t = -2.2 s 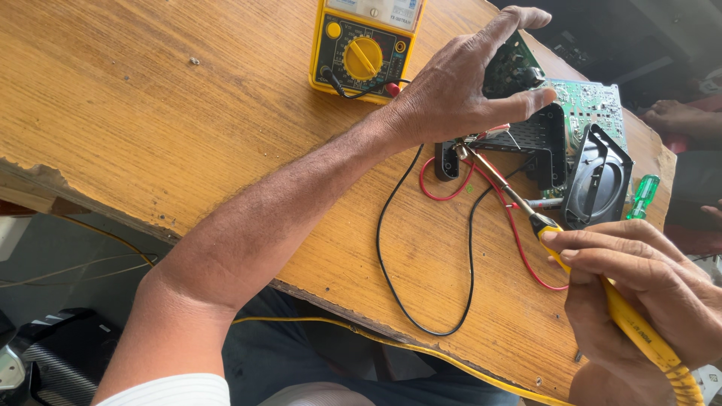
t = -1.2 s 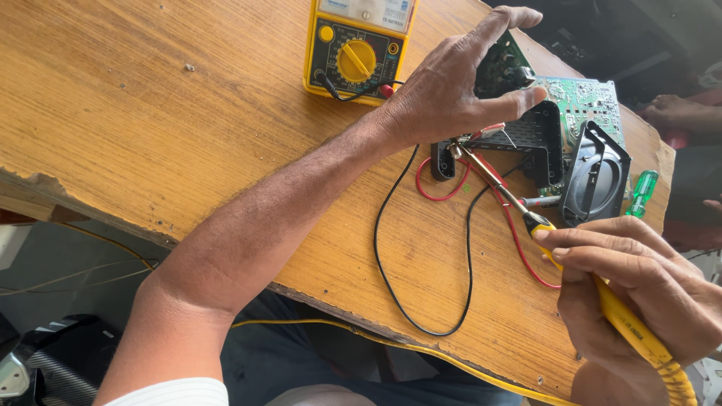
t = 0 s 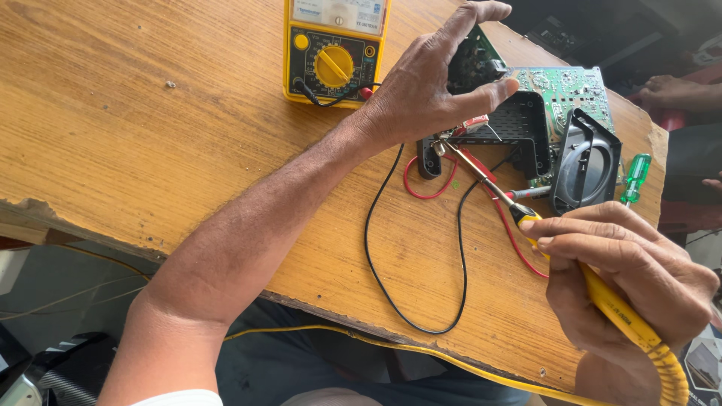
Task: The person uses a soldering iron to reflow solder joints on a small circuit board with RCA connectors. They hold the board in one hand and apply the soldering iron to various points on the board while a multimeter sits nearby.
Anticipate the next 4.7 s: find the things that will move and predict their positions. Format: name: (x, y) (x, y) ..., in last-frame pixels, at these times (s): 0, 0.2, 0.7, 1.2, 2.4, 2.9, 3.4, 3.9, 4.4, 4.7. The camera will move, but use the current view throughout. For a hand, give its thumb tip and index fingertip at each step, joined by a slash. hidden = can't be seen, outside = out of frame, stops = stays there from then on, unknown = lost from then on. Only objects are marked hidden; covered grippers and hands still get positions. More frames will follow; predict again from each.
yellow soldering iron: (530, 224) (526, 227) (587, 253) (627, 194) (580, 221) (580, 222) (578, 226) (578, 227) (572, 235) (564, 243)
small circuit board with RCA connectors: (467, 78) (465, 78) (454, 66) (436, 78) (458, 112) (458, 113) (457, 112) (456, 111) (455, 106) (454, 103)
left hand: (503, 91)/(499, 15) (508, 90)/(503, 8) (488, 68)/(491, 4) (452, 35)/(459, 3) (511, 69)/(509, 80) (512, 74)/(511, 80) (510, 71)/(508, 78) (506, 68)/(506, 75) (504, 56)/(497, 68) (498, 51)/(493, 63)
right hand: (548, 249)/(559, 229) (550, 241)/(555, 234) (622, 276)/(625, 262) (662, 235)/(650, 206) (619, 247)/(611, 231) (623, 248)/(612, 227) (620, 251)/(608, 233) (619, 252)/(607, 233) (610, 260)/(604, 240) (593, 267)/(598, 248)

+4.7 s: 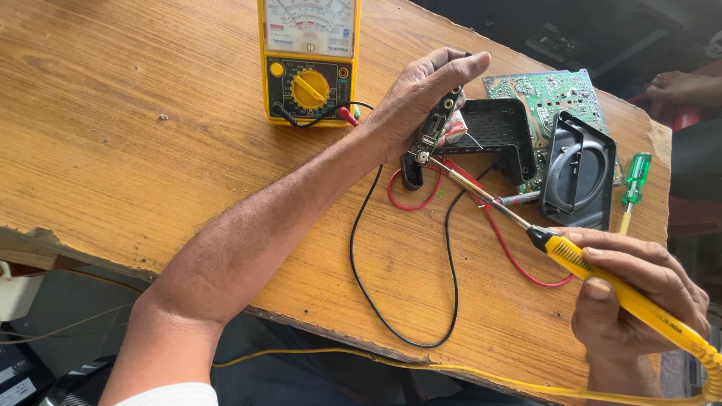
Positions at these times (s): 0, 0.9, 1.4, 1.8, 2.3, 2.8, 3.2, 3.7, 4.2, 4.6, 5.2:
yellow soldering iron: (560, 248) (546, 256) (541, 256) (539, 257) (529, 265) (526, 264) (541, 265) (572, 246) (570, 243) (563, 242) (562, 242)
small circuit board with RCA connectors: (440, 114) (435, 107) (432, 105) (429, 104) (425, 100) (425, 101) (433, 106) (446, 91) (452, 91) stops
left hand: (475, 61)/(477, 72) (465, 52)/(462, 68) (461, 51)/(460, 60) (456, 52)/(460, 57) (445, 46)/(450, 48) (445, 48)/(450, 49) (462, 69)/(462, 36) (483, 89)/(477, 44) (491, 90)/(487, 43) (491, 94)/(486, 47) (495, 100)/(490, 50)
right hand: (589, 273)/(597, 252) (567, 281)/(581, 261) (560, 281)/(574, 258) (559, 280)/(572, 257) (544, 297)/(561, 268) (542, 293)/(559, 268) (560, 293)/(575, 269) (607, 271)/(619, 259) (599, 257)/(614, 250) (590, 254)/(604, 251) (589, 254)/(601, 256)

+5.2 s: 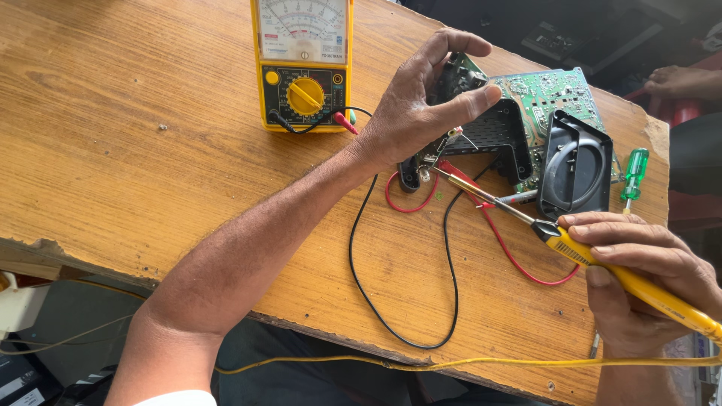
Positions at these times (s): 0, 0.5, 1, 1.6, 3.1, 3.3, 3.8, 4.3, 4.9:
small circuit board with RCA connectors: (450, 95) (452, 97) (452, 99) (457, 107) (456, 108) (457, 109) stops
left hand: (490, 101)/(483, 51) (491, 102)/(484, 53) (490, 104)/(485, 54) (500, 121)/(494, 61) (497, 122)/(491, 61) (497, 124)/(488, 67) (503, 132)/(495, 64) (502, 135)/(490, 69) (503, 134)/(489, 64)

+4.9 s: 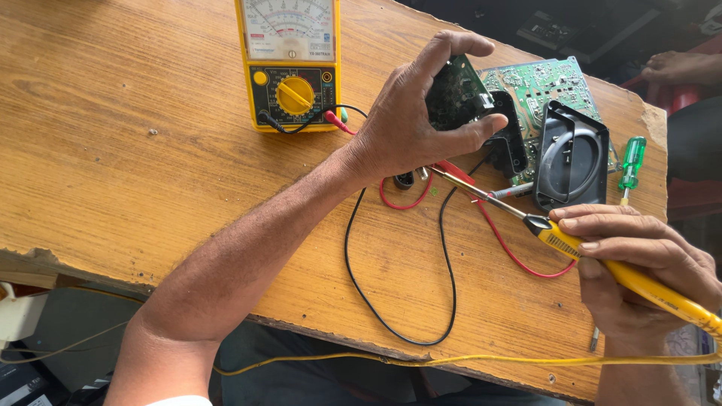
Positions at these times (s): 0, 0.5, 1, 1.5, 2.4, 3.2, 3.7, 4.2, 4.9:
yellow soldering iron: (553, 235) (558, 237) (559, 246) (551, 249) (559, 249) (573, 261) (592, 233) (577, 228) (575, 228)
small circuit board with RCA connectors: (452, 107) (437, 94) (427, 101) (420, 106) (422, 103) (428, 97) (422, 96) stops
left hand: (497, 127)/(480, 56) (481, 99)/(472, 42) (452, 62)/(449, 37) (440, 49)/(444, 45) (435, 40)/(435, 58) (385, 45)/(420, 72) (373, 46)/(400, 59) (391, 53)/(409, 67) (397, 55)/(415, 67)
right hand: (583, 243)/(590, 246) (591, 252)/(603, 247) (594, 265)/(607, 264) (584, 269)/(594, 270) (592, 265)/(605, 268) (596, 282)/(614, 285) (622, 268)/(641, 249) (604, 263)/(618, 241) (600, 262)/(614, 241)

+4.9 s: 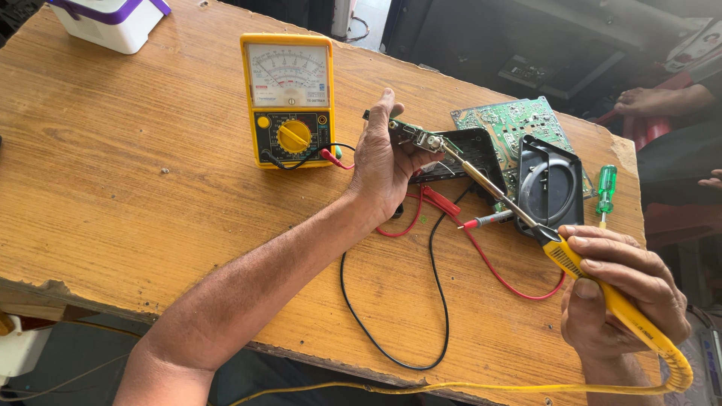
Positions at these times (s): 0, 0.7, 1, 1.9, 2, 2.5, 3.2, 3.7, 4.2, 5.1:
yellow soldering iron: (556, 249) (559, 249) (558, 251) (564, 252) (565, 254) (594, 241) (539, 181) (550, 172) (538, 170) (625, 194)
small circuit board with RCA connectors: (408, 134) (410, 136) (411, 135) (419, 137) (420, 139) (420, 134) (461, 182) (480, 194) (473, 211) (452, 158)
left hand: (386, 97)/(403, 107) (388, 96)/(406, 111) (389, 96)/(407, 109) (385, 92)/(415, 113) (389, 89)/(415, 113) (392, 87)/(408, 117) (430, 136)/(452, 153) (462, 170)/(472, 191) (471, 199)/(485, 215) (443, 173)/(465, 136)
right hand: (581, 281)/(593, 260) (586, 278)/(599, 257) (587, 280)/(597, 259) (589, 280)/(603, 262) (589, 285)/(603, 265) (630, 278)/(633, 254) (494, 226)/(525, 193) (539, 195)/(539, 189) (523, 200)/(521, 191) (697, 200)/(660, 198)

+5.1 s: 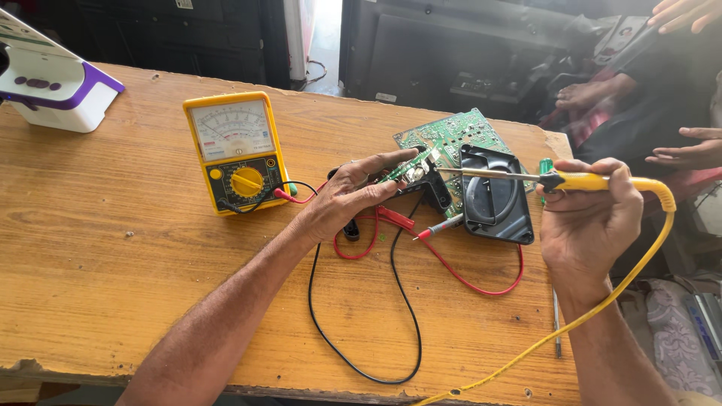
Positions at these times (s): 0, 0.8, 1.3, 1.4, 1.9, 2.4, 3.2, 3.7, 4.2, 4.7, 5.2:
yellow soldering iron: (566, 180) (565, 179) (566, 180) (567, 180) (568, 180) (571, 181) (564, 182) (561, 183) (562, 184) (567, 184) (609, 172)
small circuit board with RCA connectors: (403, 175) (406, 175) (409, 175) (410, 174) (412, 174) (408, 180) (412, 192) (413, 193) (416, 194) (417, 191) (407, 185)
left hand: (396, 190)/(412, 153) (398, 192)/(415, 156) (398, 190)/(415, 156) (399, 189)/(415, 155) (401, 190)/(417, 153) (404, 187)/(419, 153) (400, 177)/(426, 171) (398, 172)/(424, 178) (403, 174)/(427, 175) (405, 173)/(428, 176) (388, 160)/(426, 177)
right hand: (628, 175)/(596, 179) (621, 173)/(595, 178) (622, 176)/(597, 181) (622, 175)/(597, 181) (626, 175)/(600, 181) (630, 177)/(603, 184) (633, 189)/(603, 190) (627, 188)/(600, 191) (631, 190)/(602, 194) (633, 192)/(607, 196) (674, 193)/(641, 186)

